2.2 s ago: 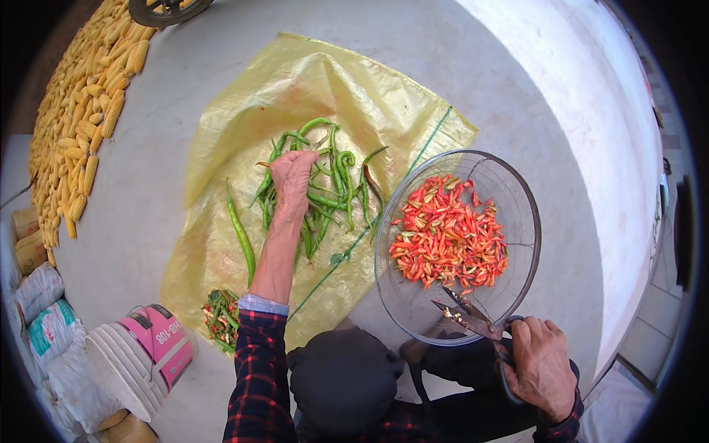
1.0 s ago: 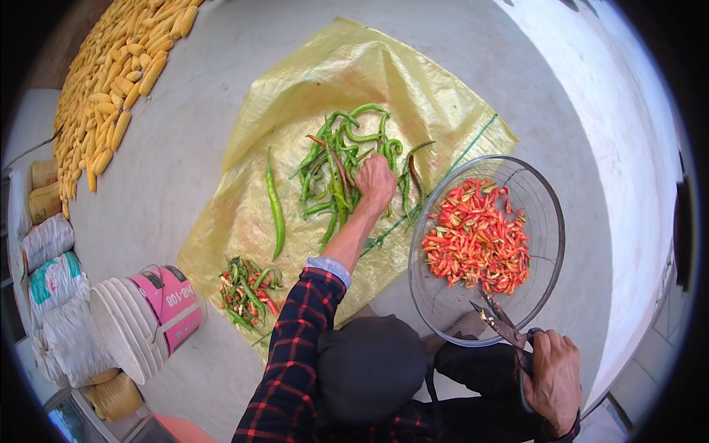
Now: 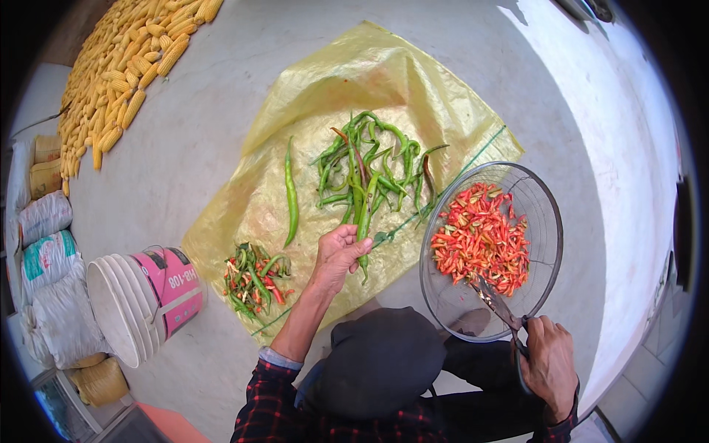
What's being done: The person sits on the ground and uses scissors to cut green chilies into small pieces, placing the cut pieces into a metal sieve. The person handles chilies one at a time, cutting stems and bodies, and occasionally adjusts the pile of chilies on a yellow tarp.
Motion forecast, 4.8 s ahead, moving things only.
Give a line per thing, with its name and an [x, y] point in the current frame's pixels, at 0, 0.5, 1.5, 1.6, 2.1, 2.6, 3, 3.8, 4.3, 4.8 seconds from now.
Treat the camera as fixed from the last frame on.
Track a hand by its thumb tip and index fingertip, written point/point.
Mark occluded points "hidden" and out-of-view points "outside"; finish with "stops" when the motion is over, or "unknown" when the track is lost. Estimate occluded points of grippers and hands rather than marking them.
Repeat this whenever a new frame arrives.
large black scissors: [511, 319] [503, 316] [285, 314] [274, 323] [277, 340] [274, 334] [270, 312] [566, 302] [570, 320] [563, 319]
thick green chili with a dark spot: [364, 221] [344, 232] [258, 308] [255, 316] [272, 344] [271, 350] [270, 337] [357, 169] [360, 158] [360, 158]
short green chili piece: hidden hidden hidden hidden [250, 292] [279, 279] [304, 268] stops
left hand: [372, 240]/[368, 233] [347, 267]/[348, 254] [271, 338]/[251, 311] [269, 342]/[248, 316] [273, 357]/[258, 341] [270, 365]/[260, 346] [270, 351]/[263, 336] [360, 190]/[350, 190] [421, 213]/[424, 201] [412, 189]/[412, 182]
right hand: [520, 347]/[532, 337] [511, 349]/[523, 331] [319, 342]/[324, 314] [307, 349]/[310, 319] [308, 350]/[311, 338] [294, 353]/[303, 332] [295, 332]/[302, 316] [547, 322]/[540, 313] [549, 342]/[539, 330] [544, 339]/[536, 331]

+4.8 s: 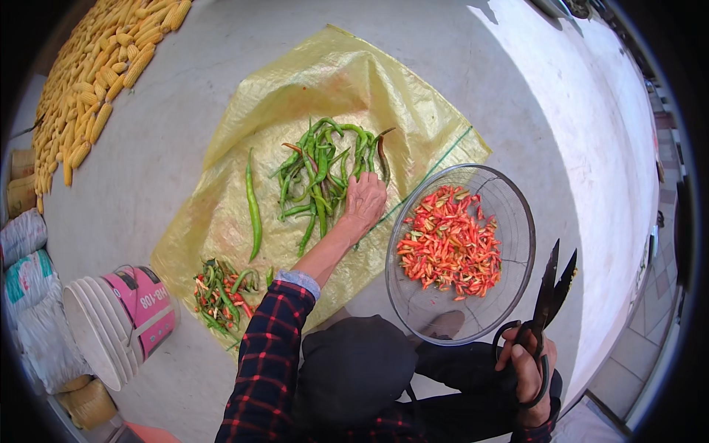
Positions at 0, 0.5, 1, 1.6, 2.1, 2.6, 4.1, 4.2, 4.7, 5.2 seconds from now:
slender green chili: hidden hidden [334, 180] [320, 169] [325, 167] [328, 169] [314, 179] [314, 179] [314, 179] hidden
long curved green chili with a brown patch: hidden hidden hidden hidden hidden hidden [291, 163] [289, 165] [273, 190] [288, 210]
left hand: [376, 195]/[376, 189] [356, 175]/[350, 178] [334, 184]/[338, 188] [318, 175]/[327, 178] [323, 175]/[330, 176] [328, 173]/[332, 174] [293, 183]/[287, 179] [285, 186]/[279, 186] [270, 204]/[266, 206] [266, 253]/[277, 248]

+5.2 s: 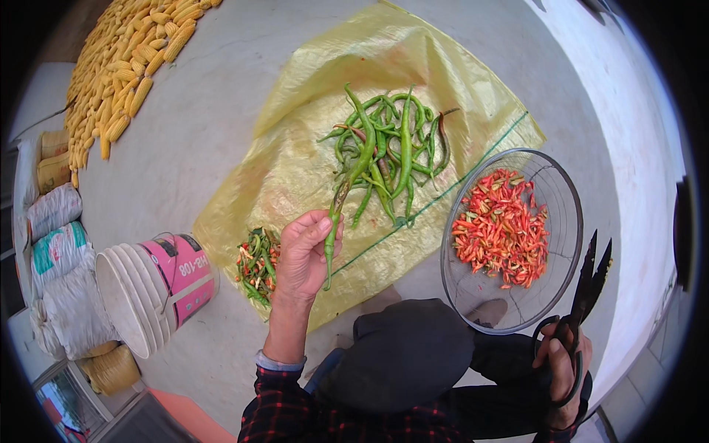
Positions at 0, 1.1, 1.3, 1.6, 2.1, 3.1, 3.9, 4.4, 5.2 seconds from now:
large black scissors: [575, 319] [547, 297] [518, 285] [392, 263] [302, 296] [471, 239] [548, 296] [560, 315] [570, 320]
long curved green chili with a brown patch: [351, 177] [343, 189] [324, 208] [277, 240] [253, 290] [319, 263] hidden hidden hidden
left hand: [325, 220]/[335, 217] [315, 249]/[324, 237] [298, 271]/[310, 257] [269, 302]/[277, 285] [268, 332]/[270, 325] [315, 271]/[321, 263] [265, 282]/[260, 275] [353, 223]/[341, 211] [368, 182]/[364, 182]
right hand: [556, 342]/[548, 333] [533, 328]/[533, 321] [519, 317]/[527, 305] [417, 297]/[432, 280] [318, 318]/[335, 299] [476, 270]/[490, 265] [537, 319]/[538, 324] [544, 340]/[547, 344] [553, 347]/[555, 346]

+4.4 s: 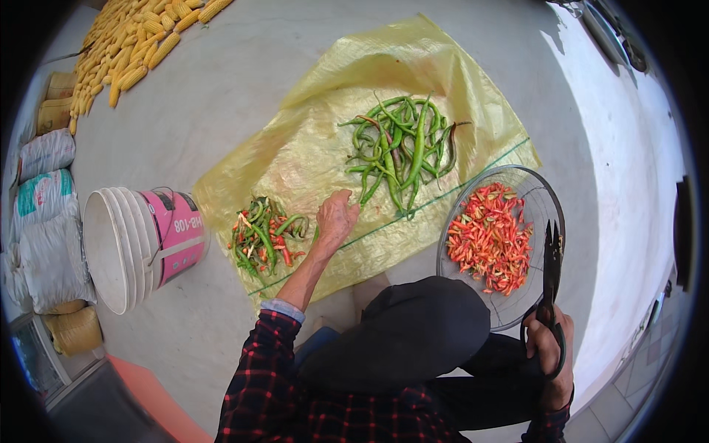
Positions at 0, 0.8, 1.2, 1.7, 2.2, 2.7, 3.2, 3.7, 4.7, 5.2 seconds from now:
large black scissors: [548, 301] [555, 309] [552, 308] [549, 305] [546, 304] [543, 300] [544, 307] [540, 299] [402, 230] [302, 264]
short green chili piece: [318, 231] [318, 231] [318, 231] [318, 231] [318, 231] [318, 231] [318, 231] [308, 228] [263, 239] [259, 253]
left hand: [356, 207]/[346, 194] [380, 170]/[375, 169] [404, 229]/[408, 218] [396, 232]/[402, 226] [342, 168]/[349, 159] [336, 159]/[341, 156] [258, 224]/[259, 223] [314, 240]/[315, 236] [281, 255]/[266, 243] [274, 265]/[262, 252]
right hand: [534, 321]/[535, 329] [541, 331]/[541, 332] [539, 329]/[541, 332] [535, 325]/[537, 331] [532, 325]/[535, 331] [531, 320]/[534, 326] [530, 323]/[535, 332] [526, 316]/[530, 324] [417, 281]/[396, 291] [319, 294]/[323, 309]

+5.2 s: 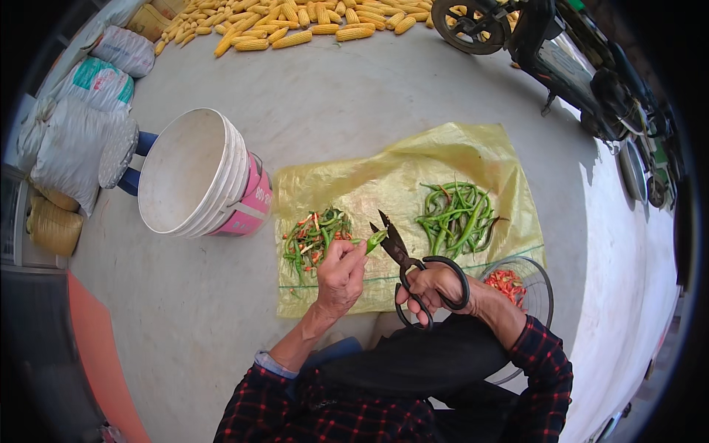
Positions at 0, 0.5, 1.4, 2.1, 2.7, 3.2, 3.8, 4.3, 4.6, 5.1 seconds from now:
large black scissors: [404, 261] [395, 255] [387, 277] [394, 273] [394, 263] [392, 261] [394, 264] [394, 262] [398, 258] [399, 257]
short green chili piece: [373, 241] [365, 254] [354, 247] [349, 250] [343, 257] [340, 250] [359, 252] [357, 253] [338, 251] [340, 253]
left hand: [365, 259]/[367, 244] [358, 267]/[357, 249] [337, 261]/[346, 246] [337, 269]/[343, 253] [333, 272]/[337, 256] [333, 267]/[336, 253] [347, 269]/[354, 257] [340, 270]/[348, 257] [330, 269]/[335, 256] [331, 271]/[336, 258]
right hand: [409, 287]/[404, 301] [401, 278]/[388, 293] [398, 302]/[389, 316] [408, 291]/[414, 288] [414, 273]/[419, 264] [413, 270]/[418, 264] [414, 271]/[419, 264] [416, 271]/[421, 264] stops

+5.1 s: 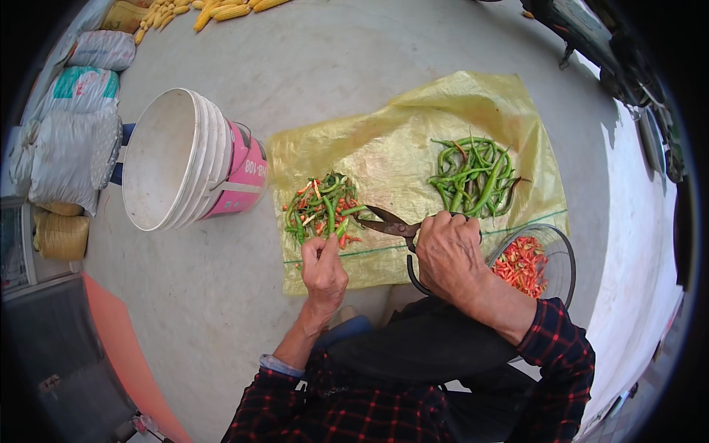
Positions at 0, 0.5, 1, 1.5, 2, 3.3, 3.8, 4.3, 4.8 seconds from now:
large black scissors: [409, 231] [412, 230] [411, 228] [413, 228] [411, 226] [396, 237] [394, 241] [413, 232] [416, 226]
short green chili piece: [341, 228] [342, 227] [336, 223] [344, 228] [375, 223] [346, 228] [342, 222] [327, 230] hidden
left hand: [333, 249]/[336, 234] [335, 246]/[336, 233] [328, 241]/[328, 226] [333, 233]/[339, 225] [365, 246]/[366, 232] [342, 242]/[340, 233] [335, 235]/[334, 229] [327, 242]/[327, 239] [326, 248]/[314, 234]
right hand: [432, 251]/[439, 240] [432, 255]/[439, 244] [429, 256]/[437, 251] [432, 250]/[440, 244] [429, 251]/[437, 246] [405, 264]/[409, 278] [405, 267]/[414, 281] [430, 255]/[437, 257] [429, 248]/[443, 249]

